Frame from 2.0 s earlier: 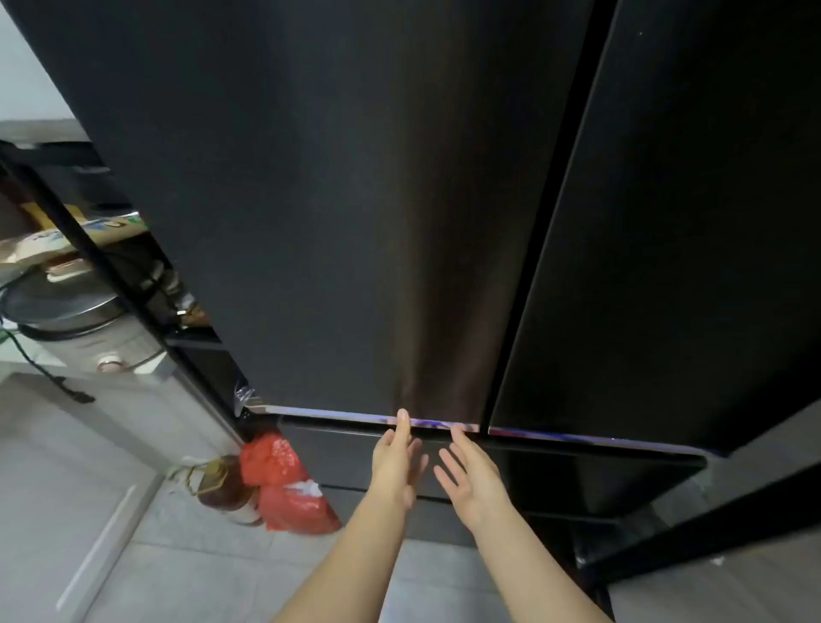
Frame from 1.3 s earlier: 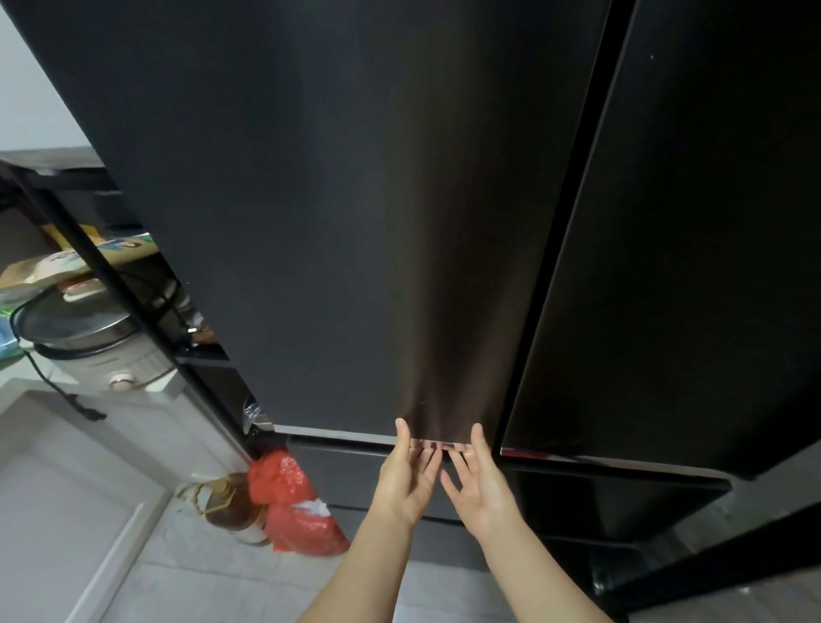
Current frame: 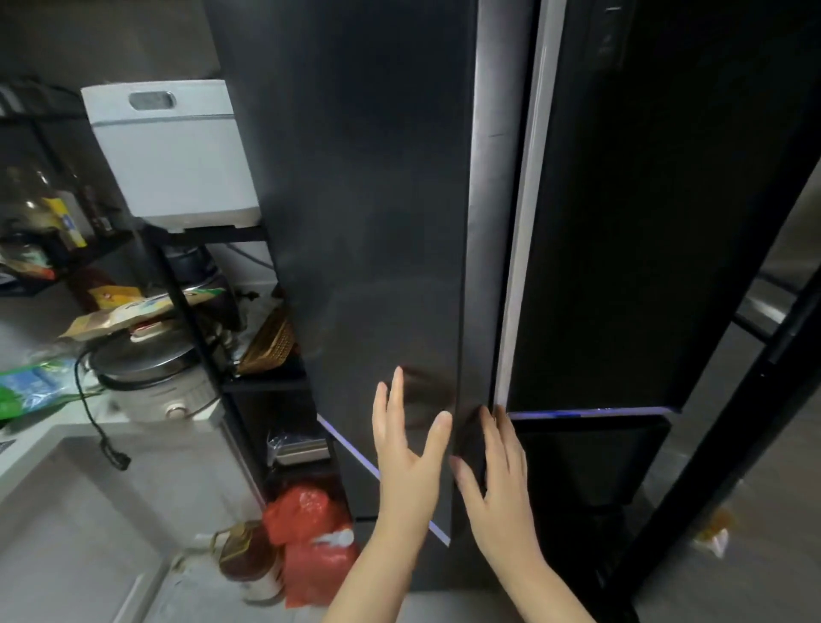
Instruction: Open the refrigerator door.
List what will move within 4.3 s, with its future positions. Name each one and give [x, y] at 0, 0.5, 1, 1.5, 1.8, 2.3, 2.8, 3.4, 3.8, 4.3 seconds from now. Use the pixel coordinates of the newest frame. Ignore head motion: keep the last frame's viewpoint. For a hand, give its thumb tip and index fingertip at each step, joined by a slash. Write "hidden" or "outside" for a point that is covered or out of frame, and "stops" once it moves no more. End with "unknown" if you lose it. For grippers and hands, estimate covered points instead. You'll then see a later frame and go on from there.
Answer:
black refrigerator door: [378, 244] [369, 224] [356, 234] [274, 173] [229, 131] [157, 119] [131, 127] [146, 155] stops
left hand: [454, 414]/[404, 363] [442, 370]/[403, 305] [380, 400]/[359, 331] [338, 396]/[267, 328] [196, 428]/[139, 342] [109, 398]/[59, 305] [121, 389]/[58, 293] [110, 420]/[57, 317] [57, 482]/[2, 390] outside
right hand: [449, 453]/[479, 406] [449, 424]/[466, 355] [439, 420]/[448, 343] [369, 414]/[371, 323] [282, 403]/[283, 303] [184, 401]/[171, 309] [203, 378]/[187, 288] [198, 383]/[181, 291] [180, 463]/[141, 376] outside

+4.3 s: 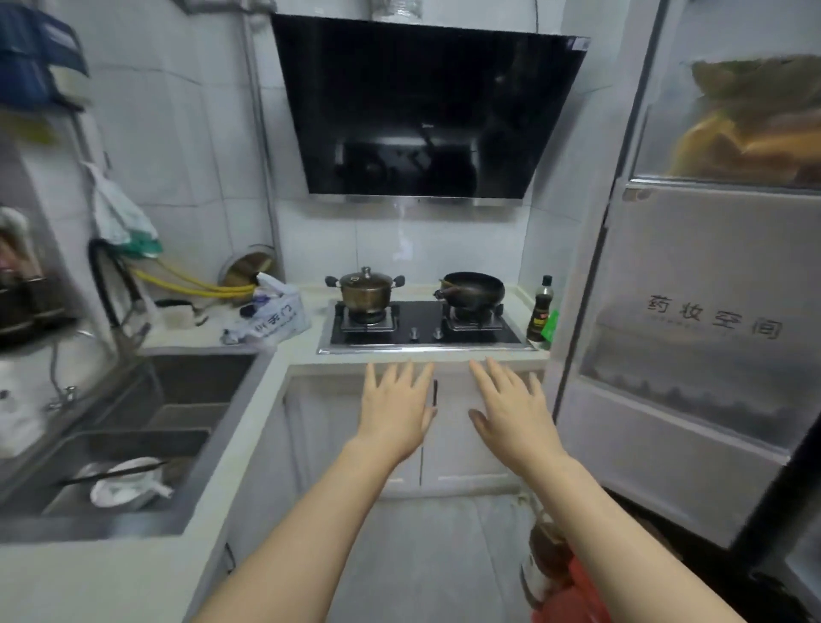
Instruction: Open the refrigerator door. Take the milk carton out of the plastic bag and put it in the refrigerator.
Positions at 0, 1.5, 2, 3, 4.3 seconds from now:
left hand: [435, 400]/[428, 352] [271, 607]/outside [332, 557]/[316, 581] [315, 445]/[304, 457] [325, 370]/[317, 381]
right hand: [470, 404]/[471, 355] [314, 594]/[331, 580] [355, 557]/[364, 548] [333, 442]/[344, 438] [340, 370]/[344, 370]

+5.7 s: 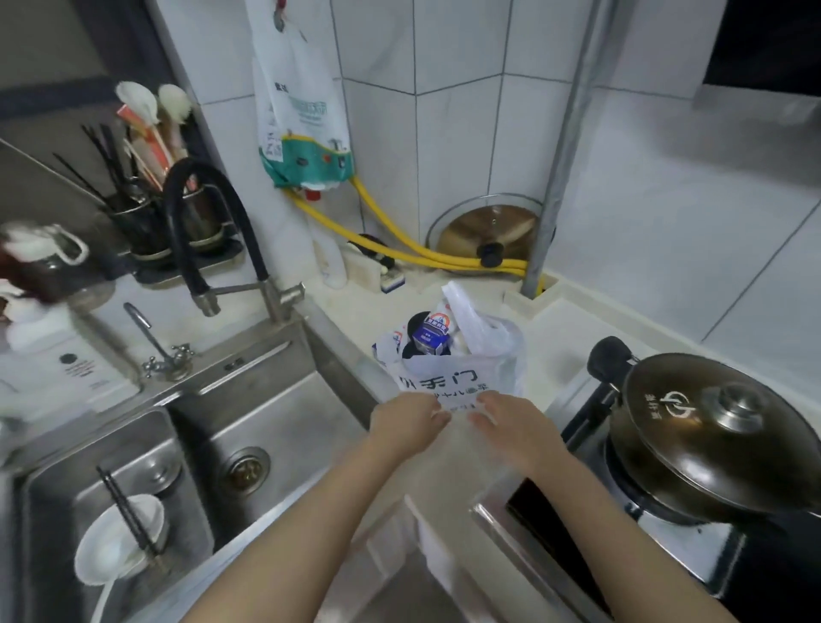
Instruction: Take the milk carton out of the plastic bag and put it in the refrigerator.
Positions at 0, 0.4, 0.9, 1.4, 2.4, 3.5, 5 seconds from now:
white printed plastic bag: [459, 364] [444, 375] [444, 383] [447, 389] [442, 369] [458, 362] [250, 515]
left hand: [444, 406]/[433, 409] [402, 316]/[395, 321] [401, 332]/[393, 325] [396, 341]/[396, 328] [413, 296]/[403, 277] [432, 286]/[443, 276] [161, 378]/[161, 356]
right hand: [473, 405]/[477, 395] [457, 310]/[463, 292] [447, 301]/[455, 284] [445, 300]/[448, 294] [469, 285]/[471, 278] [487, 279]/[492, 262] [311, 370]/[305, 352]

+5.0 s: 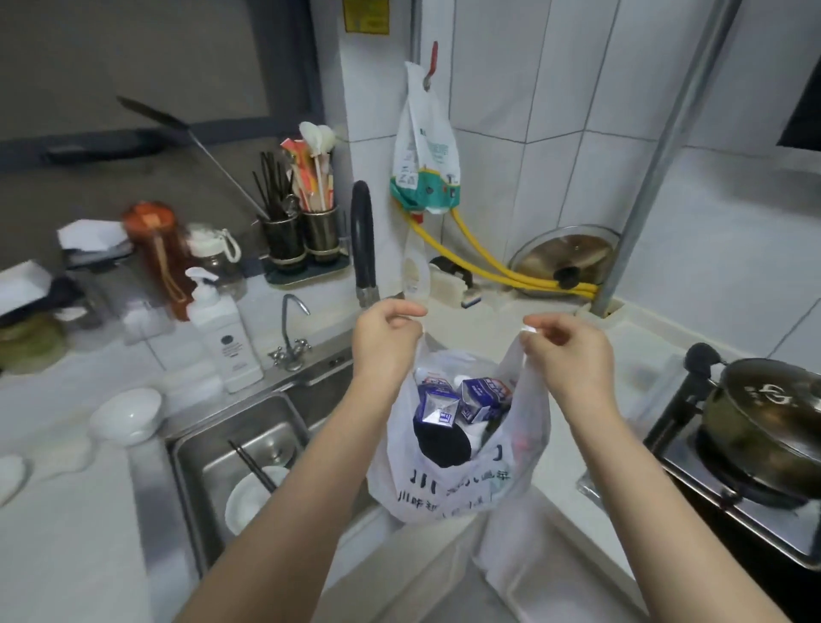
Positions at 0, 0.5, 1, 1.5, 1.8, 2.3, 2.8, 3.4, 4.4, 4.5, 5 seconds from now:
white printed plastic bag: [459, 450] [50, 616] outside outside outside outside outside outside stops
blue and white milk carton: [437, 403] [437, 403] [437, 403] [437, 403] [437, 403] [437, 403] [437, 403] [117, 599] [126, 472] [131, 461] [238, 459]
blue and white milk carton: [485, 398] [485, 398] [485, 398] [485, 398] [485, 398] [485, 398] [485, 398] [179, 542] [171, 484] [178, 463] [287, 480]
left hand: [412, 332]/[425, 313] [106, 416]/[111, 400] outside outside outside outside outside outside outside outside outside
right hand: [526, 331]/[521, 318] [248, 412]/[234, 401] outside outside outside outside outside/[3, 611] outside outside outside outside

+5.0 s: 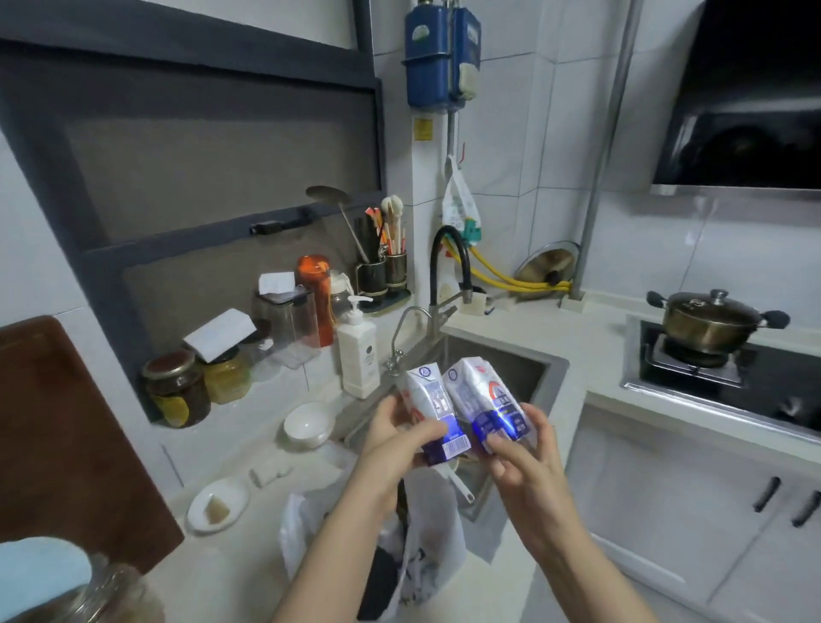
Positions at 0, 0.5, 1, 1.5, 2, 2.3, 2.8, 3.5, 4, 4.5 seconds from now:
blue and white milk carton: [435, 411] [660, 454] outside hidden hidden hidden hidden hidden hidden hidden
blue and white milk carton: [486, 403] [754, 472] outside hidden hidden hidden hidden hidden hidden hidden
left hand: [442, 429]/[430, 395] [714, 492]/[650, 412] outside unknown
right hand: [479, 445]/[506, 404] [715, 530]/[775, 475] unknown

